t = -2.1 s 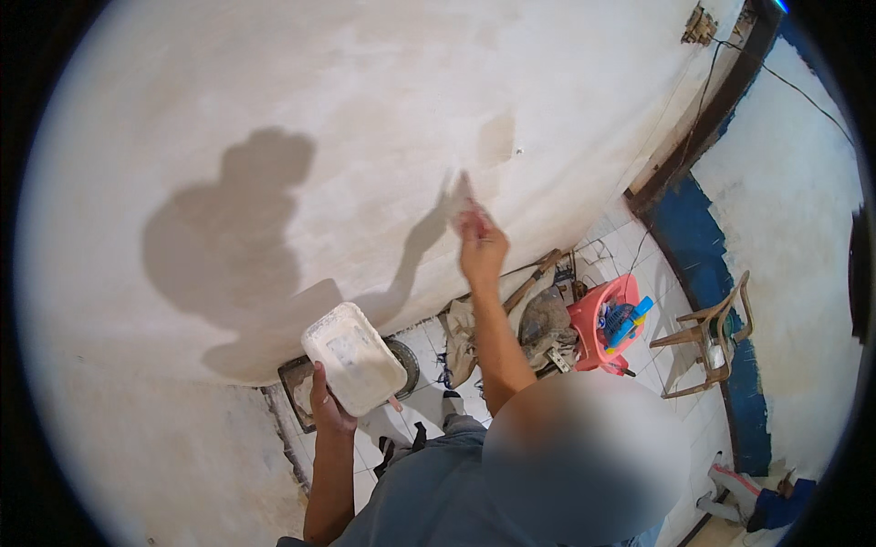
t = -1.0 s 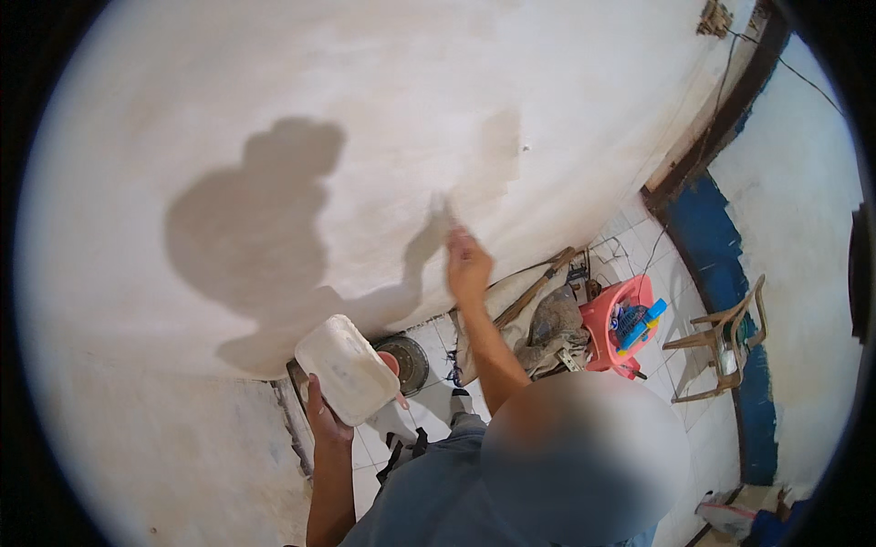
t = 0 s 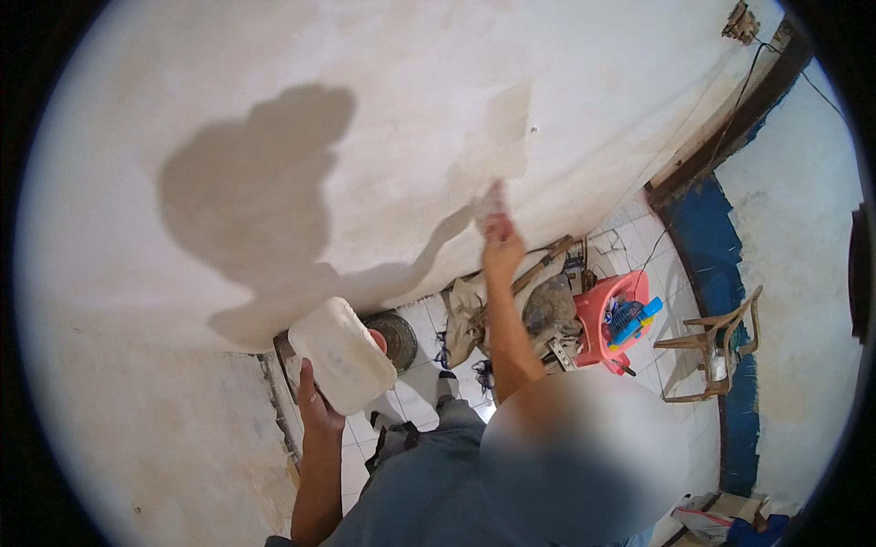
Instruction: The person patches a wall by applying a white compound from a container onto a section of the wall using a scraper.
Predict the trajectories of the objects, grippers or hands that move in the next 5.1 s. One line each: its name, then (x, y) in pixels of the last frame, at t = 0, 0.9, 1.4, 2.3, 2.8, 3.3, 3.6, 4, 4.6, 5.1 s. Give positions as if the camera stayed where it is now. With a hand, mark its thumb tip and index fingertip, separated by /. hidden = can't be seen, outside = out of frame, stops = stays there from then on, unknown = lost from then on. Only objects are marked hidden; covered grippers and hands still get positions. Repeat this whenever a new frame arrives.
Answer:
white rectangular plastic container: (341, 356) (347, 341) (339, 339) (307, 353) stops
red plastic scraper: (494, 208) (449, 147) (472, 113) (478, 189) (443, 166) (453, 211) (500, 152) (499, 128) (488, 99) (387, 151)
left hand: (303, 362)/(320, 343) (309, 346)/(327, 329) (300, 344)/(316, 325) (270, 361)/(288, 341) (270, 356)/(290, 336) (271, 357)/(291, 337) (276, 354)/(293, 335) (270, 352)/(289, 333) stops
right hand: (497, 223)/(503, 208) (452, 177)/(455, 168) (467, 140)/(476, 129) (482, 199)/(487, 187) (445, 180)/(455, 169) (457, 219)/(454, 213) (510, 146)/(512, 147) (476, 154)/(480, 143) (477, 126)/(473, 125) (407, 182)/(405, 164)

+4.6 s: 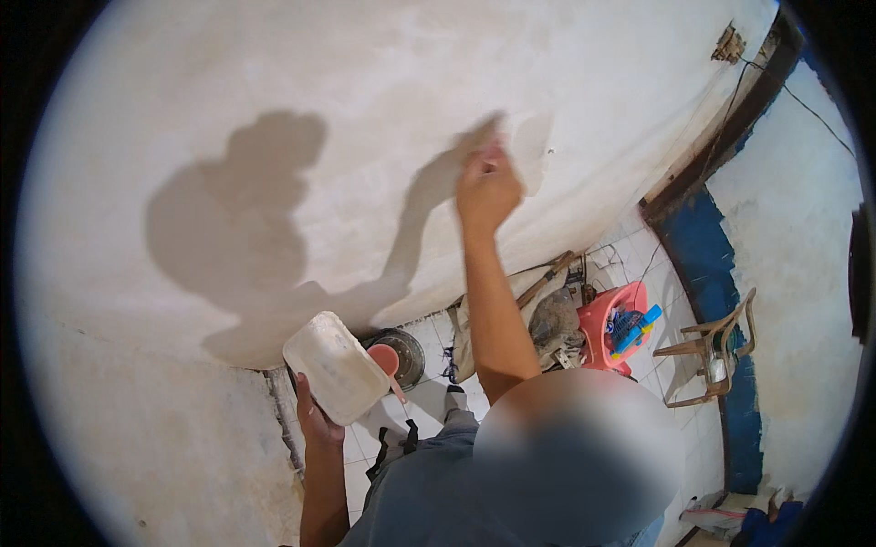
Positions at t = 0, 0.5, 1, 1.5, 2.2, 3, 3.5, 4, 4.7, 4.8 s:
white rectangular plastic container: (335, 368) (334, 369) (337, 369) (343, 368) (336, 369) (354, 362) (349, 366) (354, 366) stops
red plastic scraper: (493, 141) (405, 191) (442, 147) (485, 145) (430, 216) (532, 158) (513, 116) (554, 153) (432, 194) (490, 171)
left hand: (301, 376)/(314, 357) (298, 378)/(310, 358) (302, 377)/(315, 357) (307, 375)/(322, 357) (301, 377)/(315, 358) (318, 370)/(331, 352) (314, 376)/(327, 356) (319, 376)/(331, 358) stops
right hand: (484, 166)/(480, 165) (424, 219)/(421, 203) (450, 170)/(454, 167) (481, 178)/(479, 157) (440, 229)/(442, 216) (537, 155)/(543, 150) (484, 145)/(492, 143) (542, 165)/(549, 164) (447, 211)/(449, 198) (486, 195)/(491, 183)

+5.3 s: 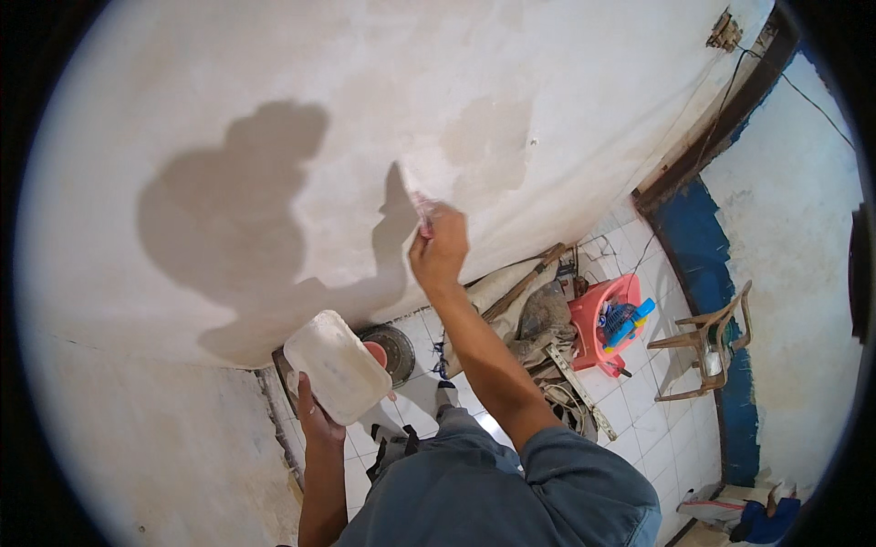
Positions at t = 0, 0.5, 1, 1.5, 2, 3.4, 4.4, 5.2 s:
white rectangular plastic container: (337, 366) (335, 367) (335, 369) (333, 370) (333, 370) (329, 385) (337, 381) (343, 375)
red plastic scraper: (418, 197) (425, 174) (400, 152) (445, 171) (422, 129) (429, 236) (520, 211) (445, 254)
left hand: (302, 375)/(316, 356) (301, 374)/(316, 354) (300, 376)/(315, 356) (300, 377)/(312, 357) (297, 378)/(312, 358) (294, 394)/(310, 378) (304, 388)/(318, 372) (310, 383)/(323, 367)
right hand: (422, 216)/(427, 197) (424, 205)/(437, 183) (426, 173)/(433, 165) (442, 194)/(452, 183) (428, 150)/(437, 145) (422, 252)/(425, 246) (517, 209)/(518, 213) (451, 267)/(451, 260)

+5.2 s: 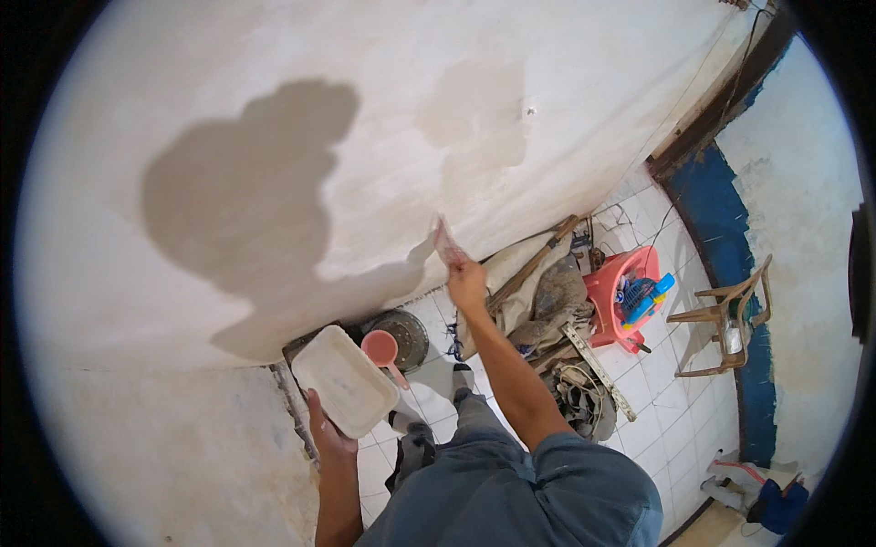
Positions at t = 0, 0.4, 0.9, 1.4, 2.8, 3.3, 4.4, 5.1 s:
white rectangular plastic container: (344, 382) (354, 380) (357, 379) (358, 383) (327, 383) (314, 381) (312, 377) (326, 385)
red plastic scraper: (446, 242) (502, 192) (484, 194) (473, 189) (335, 266) (532, 127) (319, 371) (341, 367)
left hand: (310, 393)/(323, 373) (319, 390)/(334, 370) (323, 388)/(338, 369) (328, 390)/(345, 369) (287, 395)/(307, 372) (278, 390)/(300, 367) (283, 382)/(298, 367) (296, 390)/(313, 374)
right hand: (454, 257)/(453, 248) (503, 209)/(501, 207) (476, 214)/(479, 208) (478, 212)/(484, 203) (361, 281)/(356, 270) (516, 144)/(517, 140) (320, 351)/(341, 350) (336, 356)/(357, 353)

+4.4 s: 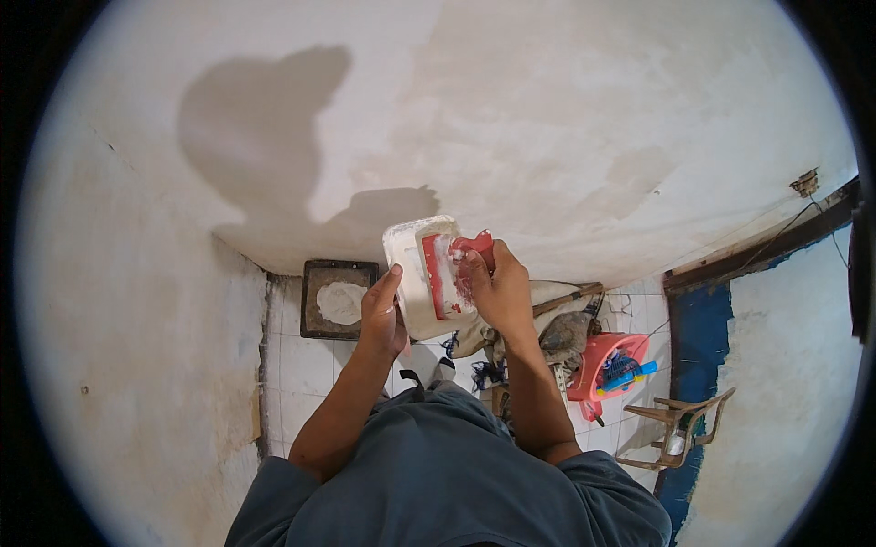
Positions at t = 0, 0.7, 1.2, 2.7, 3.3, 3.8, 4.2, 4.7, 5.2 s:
white rectangular plastic container: (427, 278) (437, 290) (445, 287) (436, 285) (449, 292) (460, 280) (472, 279) (456, 278) (429, 283)
red plastic scraper: (454, 272) (480, 276) (464, 265) (457, 269) (458, 276) (501, 278) (538, 269) (650, 182) (754, 118)
left hand: (397, 269)/(413, 265) (408, 281)/(423, 277) (419, 284)/(428, 280) (411, 274)/(418, 273) (425, 279)/(427, 276) (429, 265)/(440, 267) (440, 266)/(454, 265) (426, 264)/(440, 264) (396, 272)/(413, 269)
right hand: (474, 254)/(485, 263) (486, 265)/(500, 271) (472, 268)/(483, 267) (473, 254)/(483, 261) (475, 262)/(471, 264) (522, 269)/(514, 269) (555, 266)/(546, 259) (664, 191)/(666, 186) (762, 115)/(765, 119)

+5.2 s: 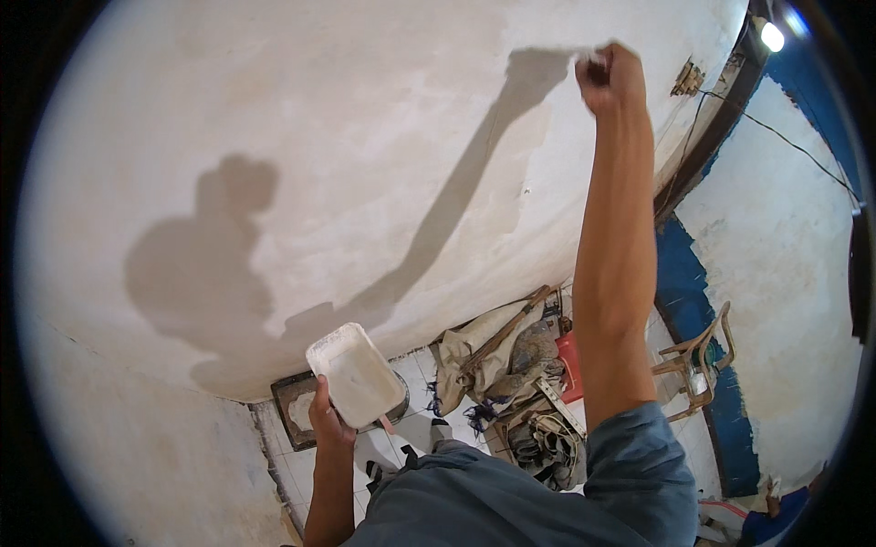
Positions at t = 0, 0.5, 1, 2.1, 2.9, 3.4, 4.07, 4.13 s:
white rectangular plastic container: (355, 375) (346, 378) (354, 383) (352, 380) (359, 374) (376, 369) (383, 368) (386, 369)
red plastic scraper: (591, 59) (518, 106) (583, 116) (546, 115) (514, 123) (590, 41) (575, 37) (604, 27)
left hand: (321, 378)/(338, 367) (314, 381)/(330, 373) (321, 386)/(335, 375) (321, 383)/(334, 373) (326, 382)/(337, 371) (344, 376)/(355, 366) (351, 377)/(363, 367) (353, 376)/(365, 365)
right hand: (600, 50)/(603, 52) (529, 94)/(531, 104) (592, 105)/(601, 118) (552, 104)/(554, 110) (526, 155)/(521, 129) (583, 46)/(586, 45) (573, 83)/(567, 70) (608, 41)/(602, 30)

